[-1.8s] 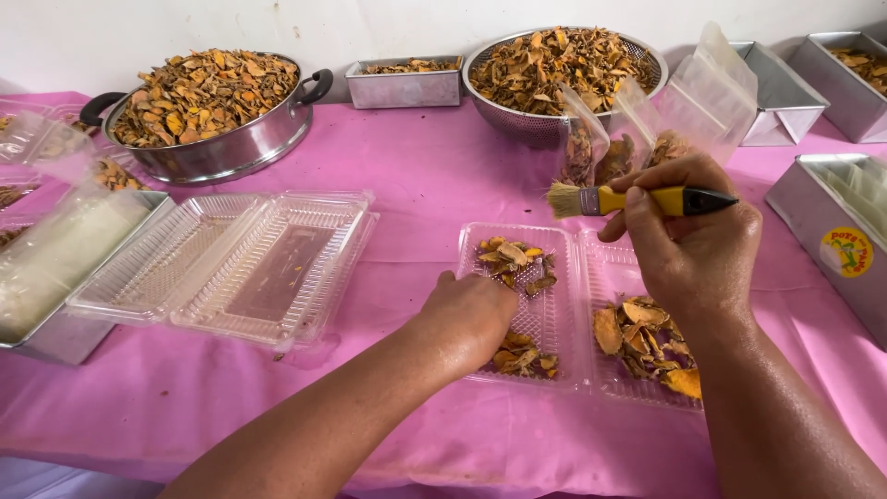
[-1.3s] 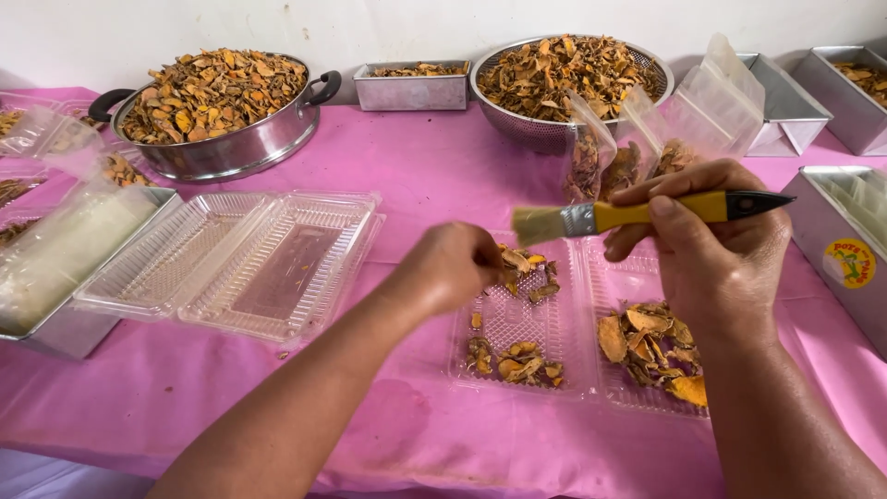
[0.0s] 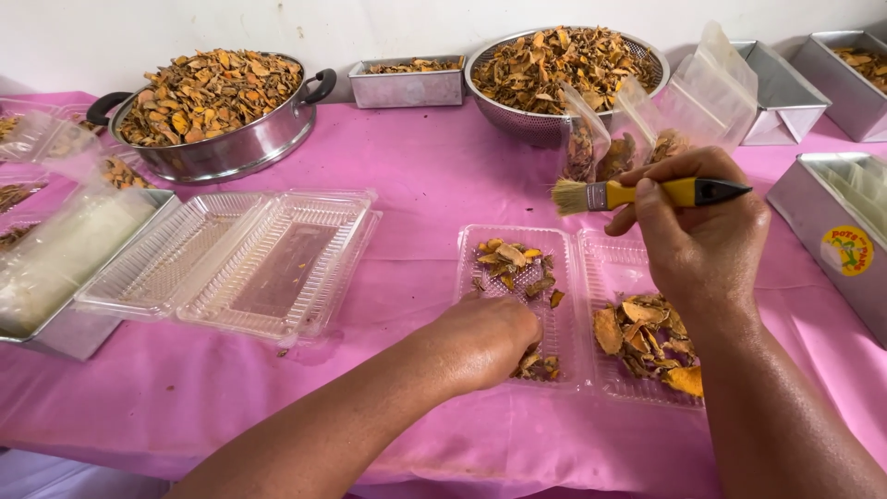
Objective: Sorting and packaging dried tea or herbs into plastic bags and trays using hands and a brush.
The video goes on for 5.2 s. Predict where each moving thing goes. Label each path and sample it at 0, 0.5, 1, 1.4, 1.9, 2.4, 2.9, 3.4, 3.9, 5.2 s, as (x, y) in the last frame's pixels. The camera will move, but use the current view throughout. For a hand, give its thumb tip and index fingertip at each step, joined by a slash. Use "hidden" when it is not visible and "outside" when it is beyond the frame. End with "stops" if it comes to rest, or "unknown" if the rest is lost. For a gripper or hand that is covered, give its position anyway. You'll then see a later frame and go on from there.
yellow-handled paintbrush: (649, 194) (648, 195) (596, 228) (615, 213) (610, 214) (642, 198) (635, 202) (630, 203) (631, 193) (636, 195)
left hand: (480, 353)/(498, 370) (476, 318)/(510, 320) (482, 263)/(482, 253) (500, 281)/(502, 265) (495, 249)/(493, 237) (473, 303)/(490, 302) (478, 311)/(486, 309) (471, 308)/(480, 304) (513, 242)/(503, 246) (475, 340)/(495, 348)
right hand: (646, 181)/(650, 186) (644, 181)/(649, 185) (600, 216)/(599, 219) (626, 201)/(628, 200) (602, 205)/(601, 207) (638, 185)/(642, 191) (629, 188)/(633, 196) (626, 190)/(630, 198) (624, 181)/(630, 183) (630, 181)/(634, 190)

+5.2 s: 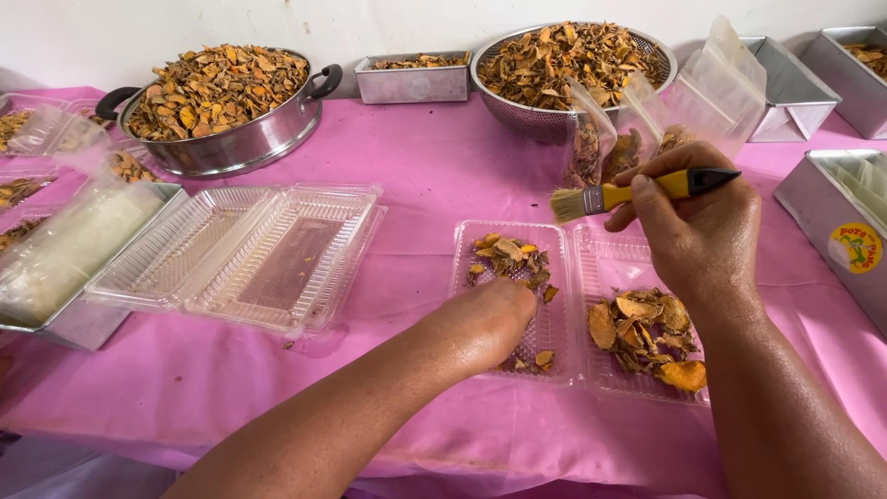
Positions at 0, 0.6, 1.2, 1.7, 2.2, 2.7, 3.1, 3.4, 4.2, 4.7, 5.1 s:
yellow-handled paintbrush: (643, 190) (629, 199) (605, 245) (634, 209) (665, 189) (654, 196) (651, 197) (653, 196) (652, 189) (666, 186) (650, 193)
left hand: (480, 336)/(500, 344) (496, 285)/(505, 260) (490, 266)/(489, 245) (491, 253)/(493, 231) (486, 285)/(512, 297) (528, 343)/(526, 356) (525, 366)/(528, 388) (531, 346)/(541, 355) (520, 276)/(516, 269) (496, 274)/(508, 279) (512, 380)/(513, 361)
right hand: (637, 176)/(642, 185) (634, 186)/(642, 185) (608, 232)/(600, 231) (641, 195)/(647, 197) (673, 172)/(680, 176) (663, 182)/(670, 182) (657, 184)/(664, 185) (659, 181)/(665, 185) (656, 177)/(659, 182) (671, 170)/(673, 176) (654, 177)/(659, 183)

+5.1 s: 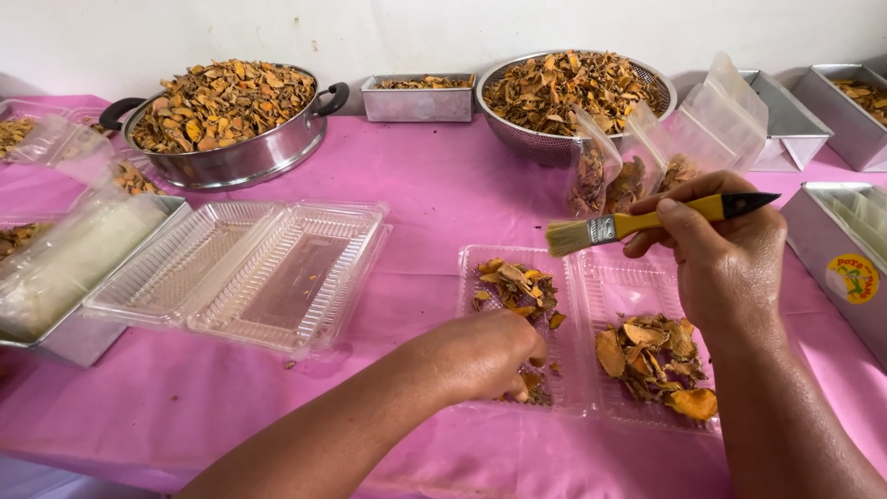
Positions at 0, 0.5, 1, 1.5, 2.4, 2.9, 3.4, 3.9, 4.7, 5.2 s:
yellow-handled paintbrush: (658, 219) (656, 223) (654, 222) (653, 222) (632, 235) (611, 240) (617, 240) (681, 214) (645, 256) (665, 217)
clear clamshell tray with dried slices: (585, 334) (592, 332) (591, 335) (593, 333) (603, 354) (616, 326) stops
brown dried herb piece: hidden hidden hidden hidden hidden hidden hidden (553, 270) (539, 260) (540, 250)
left hand: (519, 401)/(520, 381) (553, 382)/(535, 388) (564, 411)/(540, 406) (517, 396)/(534, 412) (557, 423)/(574, 431) (563, 379)/(577, 372) (560, 370)/(588, 355) (560, 289)/(563, 258) (535, 270)/(539, 239) (534, 265)/(540, 235)
right hand: (662, 204)/(668, 209) (656, 206)/(661, 213) (652, 207)/(656, 214) (651, 207)/(656, 215) (622, 227)/(625, 228) (595, 236)/(597, 229) (602, 234)/(601, 227) (687, 201)/(691, 200) (657, 233)/(651, 235) (678, 211)/(674, 216)

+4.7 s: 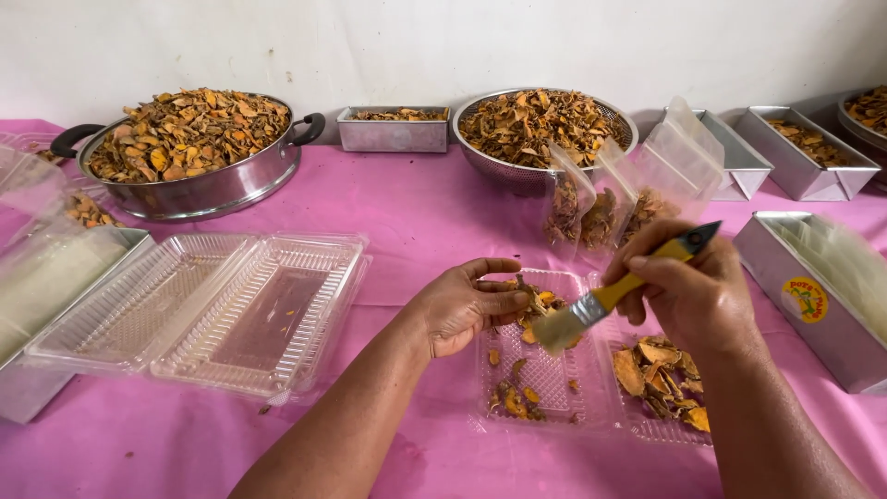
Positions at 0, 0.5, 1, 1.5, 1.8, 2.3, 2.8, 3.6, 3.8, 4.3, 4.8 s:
yellow-handled paintbrush: (626, 284) (644, 247) (658, 234) (665, 241) (651, 248) (654, 247) (611, 272) (619, 272) (615, 266) (664, 235) (659, 236)
long dried herb slice: hidden hidden hidden hidden hidden hidden (493, 297) (496, 283) (495, 279) (531, 279) hidden
left hand: (518, 298)/(519, 267) (517, 293)/(520, 264) (520, 288)/(513, 258) (507, 333)/(533, 309) (501, 393)/(512, 405) (500, 383)/(508, 407) (498, 314)/(508, 251) (510, 306)/(506, 228) (509, 301)/(505, 228) (547, 289)/(540, 257) (555, 386)/(563, 384)
right hand: (636, 262)/(631, 264) (655, 242)/(652, 246) (663, 222)/(665, 228) (666, 224)/(665, 230) (651, 230)/(651, 237) (655, 231)/(656, 236) (628, 259)/(625, 265) (631, 248)/(634, 251) (630, 244)/(634, 247) (673, 211)/(682, 219) (668, 212)/(673, 213)

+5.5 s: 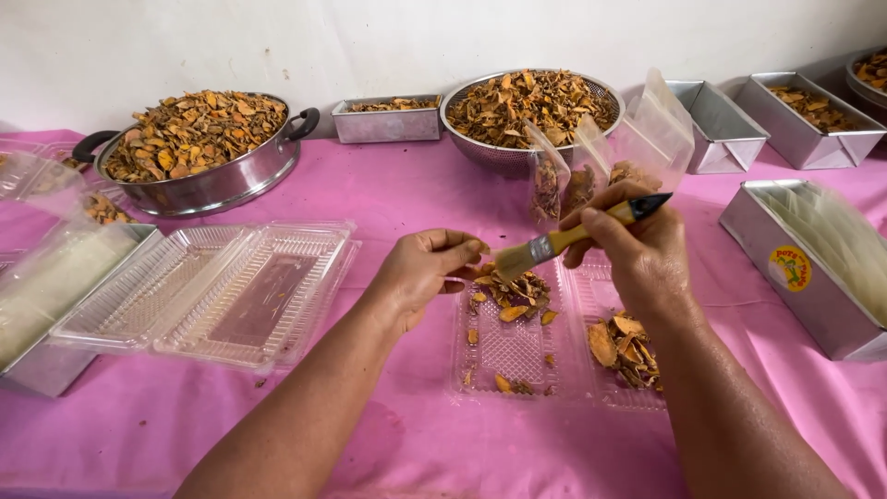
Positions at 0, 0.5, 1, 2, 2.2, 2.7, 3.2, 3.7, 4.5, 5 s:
yellow-handled paintbrush: (582, 233) (614, 215) (611, 216) (616, 216) (616, 215) (620, 213) (620, 214) (613, 217) stops
small orange dried herb slice: (502, 384) (502, 384) (504, 388) (488, 277) hidden hidden hidden hidden hidden hidden
left hand: (481, 246)/(478, 245) (486, 276)/(498, 275) (488, 379)/(506, 394) (483, 269)/(493, 263) (512, 332)/(530, 327) (517, 336)/(529, 346) (481, 255)/(488, 256) (457, 359)/(476, 359) (453, 369)/(477, 352) (459, 366)/(480, 352)
right hand: (584, 209)/(582, 212) (615, 191)/(616, 194) (613, 194)/(615, 205) (618, 192)/(621, 194) (616, 192)/(619, 194) (626, 191)/(626, 200) (622, 193)/(622, 201) (614, 196)/(615, 205) stops

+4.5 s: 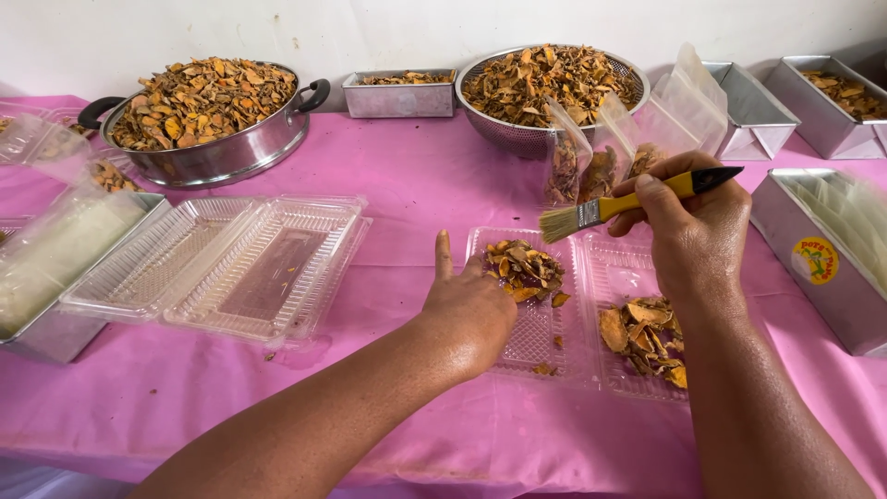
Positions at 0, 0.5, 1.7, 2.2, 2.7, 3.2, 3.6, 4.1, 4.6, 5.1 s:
yellow-handled paintbrush: (638, 201) (638, 201) (632, 204) (629, 206) (616, 213) (648, 197) (645, 199) (653, 195) (660, 192) (663, 195)
small brown dried herb piece: (543, 369) (543, 369) (543, 369) (543, 369) (543, 369) (543, 369) (541, 364) (526, 294) (511, 229) hidden
left hand: (465, 350)/(490, 334) (472, 348)/(493, 334) (481, 294)/(492, 295) (474, 362)/(489, 348) (500, 269)/(500, 273) (494, 237)/(505, 232) (536, 377)/(558, 359) (529, 286)/(532, 287) (516, 229)/(522, 220) (545, 328)/(549, 332)
right hand: (640, 178)/(641, 189) (641, 180)/(642, 188) (629, 180)/(626, 183) (629, 186)/(630, 196) (628, 193)/(633, 196) (650, 176)/(650, 184) (647, 177)/(647, 187) (660, 172)/(663, 182) (667, 170)/(667, 179) (668, 171)/(668, 184)

